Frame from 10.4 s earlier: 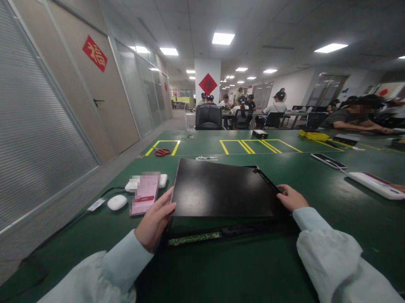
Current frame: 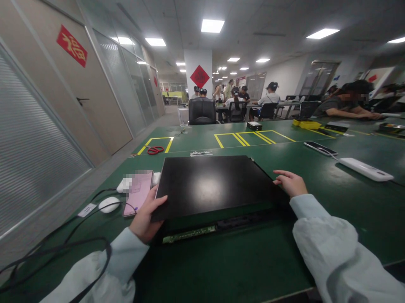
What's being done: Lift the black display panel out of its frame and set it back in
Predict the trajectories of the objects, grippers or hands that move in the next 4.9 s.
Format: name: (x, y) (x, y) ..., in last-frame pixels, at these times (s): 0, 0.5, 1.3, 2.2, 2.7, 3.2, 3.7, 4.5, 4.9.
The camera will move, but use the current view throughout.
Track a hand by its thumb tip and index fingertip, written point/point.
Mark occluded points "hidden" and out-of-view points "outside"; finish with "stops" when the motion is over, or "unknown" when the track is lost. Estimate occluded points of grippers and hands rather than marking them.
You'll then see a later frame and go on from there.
black display panel: (212, 184) (215, 187) (217, 187) (218, 187) (218, 187) (219, 187) (220, 187) (222, 191) (223, 191)
left hand: (171, 197)/(167, 181) (176, 198)/(173, 183) (178, 198)/(176, 185) (178, 199)/(174, 188) (178, 199)/(173, 189) (179, 198)/(173, 189) (178, 198)/(176, 187) (176, 205)/(176, 200) (177, 206)/(175, 199)
right hand: (278, 180)/(273, 173) (281, 181)/(277, 177) (282, 182)/(277, 179) (281, 182)/(277, 180) (281, 182)/(277, 181) stops

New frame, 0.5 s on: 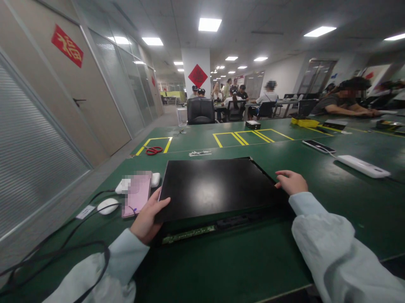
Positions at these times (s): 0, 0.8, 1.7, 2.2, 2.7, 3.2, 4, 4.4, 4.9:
left hand: (174, 198)/(172, 183) (177, 198)/(175, 185) (177, 198)/(173, 188) (177, 199)/(172, 189) (178, 198)/(172, 189) (177, 198)/(175, 187) (176, 205)/(175, 200) stops

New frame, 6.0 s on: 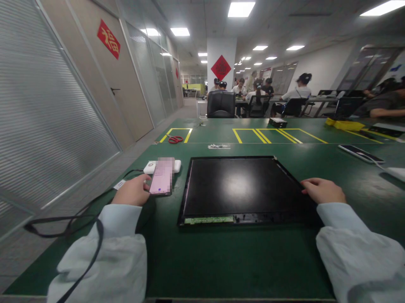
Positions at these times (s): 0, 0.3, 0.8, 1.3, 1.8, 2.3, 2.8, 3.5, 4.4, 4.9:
black display panel: (240, 185) (240, 185) (240, 185) (240, 185) (240, 185) (240, 185) (240, 185) (237, 181) (237, 179) (235, 178)
left hand: (145, 191)/(150, 182) (143, 190)/(149, 181) (148, 182)/(150, 166) (164, 179)/(166, 167) (193, 199)/(196, 191) (185, 196)/(191, 185) (189, 189)/(185, 172) (187, 185)/(185, 175) (194, 182)/(196, 178) unknown
right hand: (305, 185)/(302, 185) (305, 184)/(301, 185) (305, 184)/(301, 184) (305, 185)/(301, 184) (305, 185)/(300, 184) (298, 186)/(296, 182) (297, 187)/(296, 182) (298, 187)/(291, 182) stops

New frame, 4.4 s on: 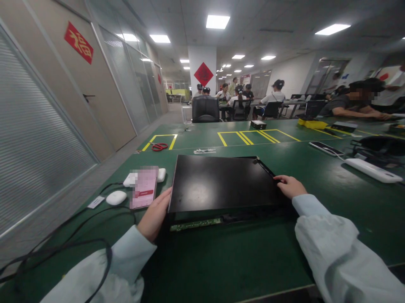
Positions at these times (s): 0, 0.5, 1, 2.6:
black display panel: (221, 183) (221, 181) (222, 180) (227, 173)
right hand: (278, 184)/(272, 180) (279, 184)/(272, 180) (277, 181)/(273, 176) (293, 167)/(286, 166)

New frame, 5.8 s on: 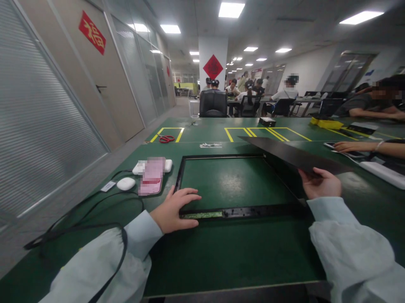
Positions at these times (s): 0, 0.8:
black display panel: (292, 155) (233, 167)
left hand: (195, 223)/(201, 199) (168, 180)/(171, 164)
right hand: (310, 170)/(319, 167) (297, 173)/(290, 161)

